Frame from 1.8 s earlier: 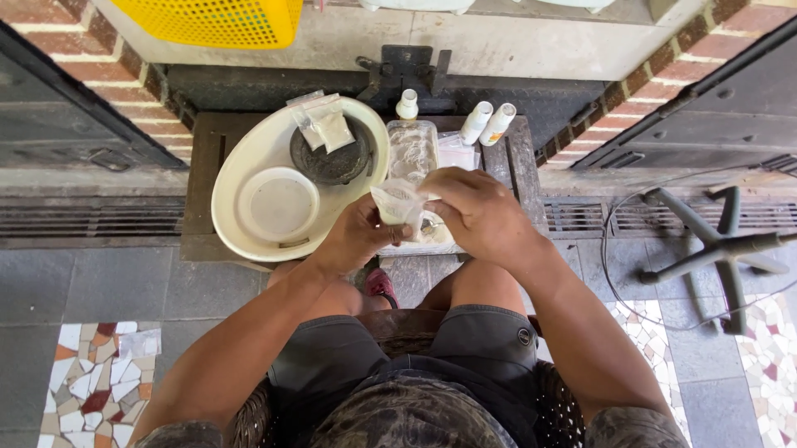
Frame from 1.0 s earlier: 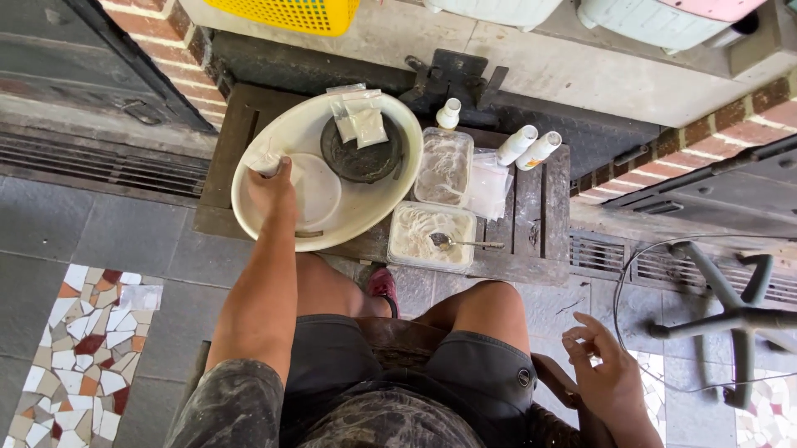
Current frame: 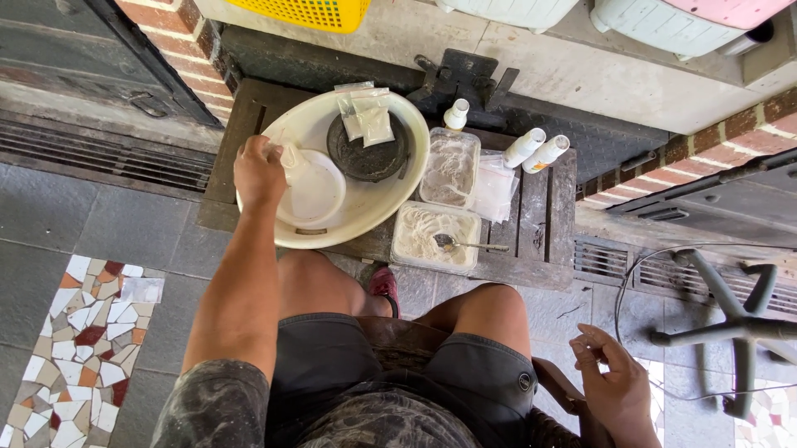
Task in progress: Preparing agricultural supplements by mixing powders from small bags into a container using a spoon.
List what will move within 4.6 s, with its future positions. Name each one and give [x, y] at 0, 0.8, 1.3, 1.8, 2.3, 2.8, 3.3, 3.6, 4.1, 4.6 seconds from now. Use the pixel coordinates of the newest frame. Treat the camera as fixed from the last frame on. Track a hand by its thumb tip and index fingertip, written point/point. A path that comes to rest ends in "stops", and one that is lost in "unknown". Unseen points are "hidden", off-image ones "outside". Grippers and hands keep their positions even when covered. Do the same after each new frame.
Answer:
small clear zip bag: hidden hidden hidden hidden [492, 179] [507, 167] [464, 225] [466, 249] [449, 266] [459, 250]
left hand: [275, 150]/[268, 141] [251, 142]/[261, 142] [432, 168]/[441, 173] [438, 173]/[455, 169] [451, 219]/[457, 212] [460, 206]/[461, 204] [464, 230]/[456, 206] [453, 227]/[459, 228] [456, 244]/[485, 222] [469, 282]/[478, 221]
right hand: [578, 348]/[580, 330] [574, 348]/[574, 333] [435, 220]/[449, 177] [501, 204]/[502, 192] [494, 197]/[502, 193] [507, 187]/[512, 186] [469, 254]/[475, 250] [483, 243]/[498, 213] [468, 242]/[466, 247] [463, 261]/[468, 262]

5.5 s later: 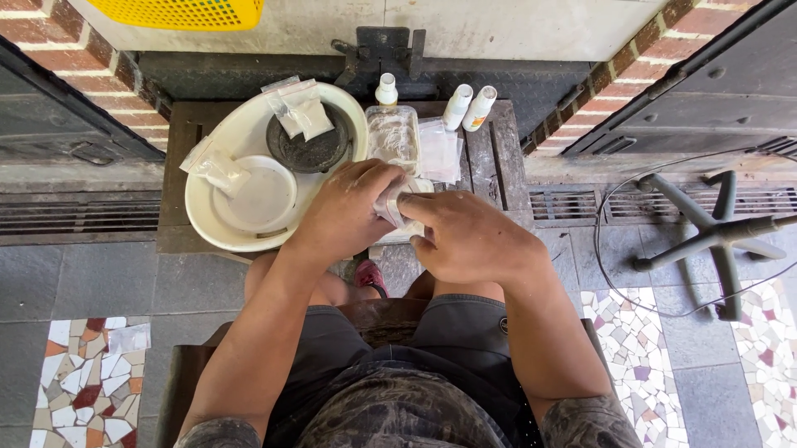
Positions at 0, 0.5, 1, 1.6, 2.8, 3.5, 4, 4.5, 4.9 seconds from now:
small clear zip bag: [394, 205] [398, 207] [399, 205] [390, 207] [363, 187] [346, 197] [334, 156] [357, 189] [364, 210]
left hand: [399, 214]/[405, 179] [410, 193]/[406, 188] [403, 188]/[400, 192] [392, 188]/[393, 186] [379, 180]/[364, 173] [360, 184]/[350, 187] [355, 149]/[334, 147] [373, 182]/[362, 186] [384, 205]/[365, 215]
right hand: [425, 230]/[385, 205] [403, 243]/[387, 213] [403, 256]/[392, 214] [387, 249]/[383, 216] [411, 219]/[403, 171] [443, 200]/[443, 183] [445, 206]/[455, 184] [444, 198]/[444, 189] [422, 198]/[413, 200]

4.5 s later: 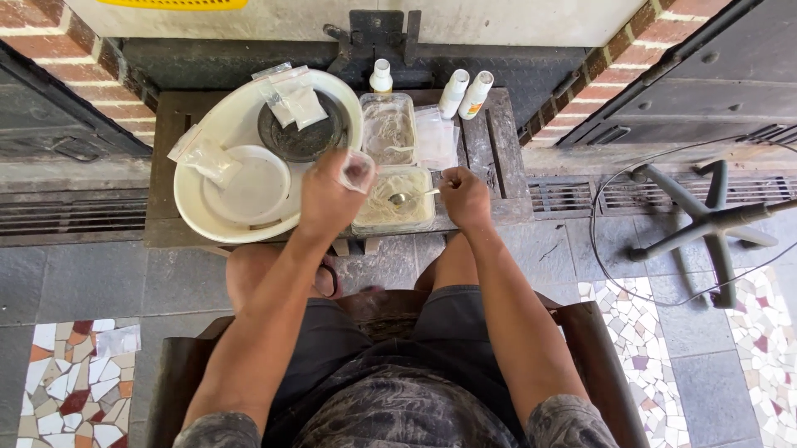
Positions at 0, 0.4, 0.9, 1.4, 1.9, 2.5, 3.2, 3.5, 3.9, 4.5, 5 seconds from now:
small clear zip bag: [356, 172] [363, 193] [351, 196] [364, 207] [372, 213] [354, 179] [355, 114] [351, 110] [345, 118] [354, 126] [348, 127]
metal spoon: [416, 194] [405, 197] [414, 196] [427, 191] [426, 194] [415, 190] [414, 148] stops
white plastic spoon: [400, 149] [400, 149] [400, 149] [400, 149] [400, 149] [400, 149] [400, 149] [400, 143] [419, 132] [420, 127] [415, 133]
left hand: [372, 164]/[362, 168] [384, 188]/[365, 198] [374, 188]/[354, 194] [385, 204]/[363, 209] [385, 206]/[372, 210] [365, 173]/[356, 171] [372, 114]/[357, 112] [372, 111]/[351, 108] [367, 117]/[345, 111] [370, 127]/[354, 125] [362, 129]/[348, 124]
right hand: [443, 185]/[443, 177] [421, 185]/[412, 187] [427, 193]/[416, 190] [444, 180]/[438, 181] [449, 181]/[443, 187] [439, 180]/[441, 182] [402, 149]/[415, 122] [405, 139]/[400, 135] [424, 124]/[422, 123] [430, 120]/[424, 119] [424, 126]/[417, 123]

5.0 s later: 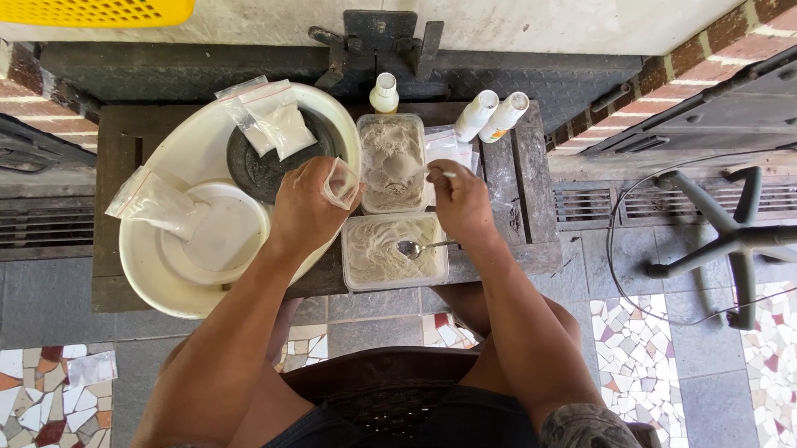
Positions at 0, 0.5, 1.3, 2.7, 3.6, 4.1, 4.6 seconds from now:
small clear zip bag: [340, 184] [345, 186] [349, 189] [347, 190] [349, 190] [359, 199] [343, 186]
white plastic spoon: [423, 171] [418, 174] [437, 164] [429, 168] [442, 160] [388, 206] [404, 174]
left hand: [358, 185]/[340, 182] [358, 187]/[340, 185] [363, 192]/[341, 189] [360, 197]/[345, 177] [360, 199]/[345, 180] [368, 205]/[352, 185] [359, 194]/[339, 176]
right hand: [437, 172]/[428, 166] [427, 178]/[421, 173] [482, 158]/[462, 163] [452, 168]/[438, 165] [474, 159]/[458, 158] [398, 209]/[386, 203] [421, 177]/[411, 170]

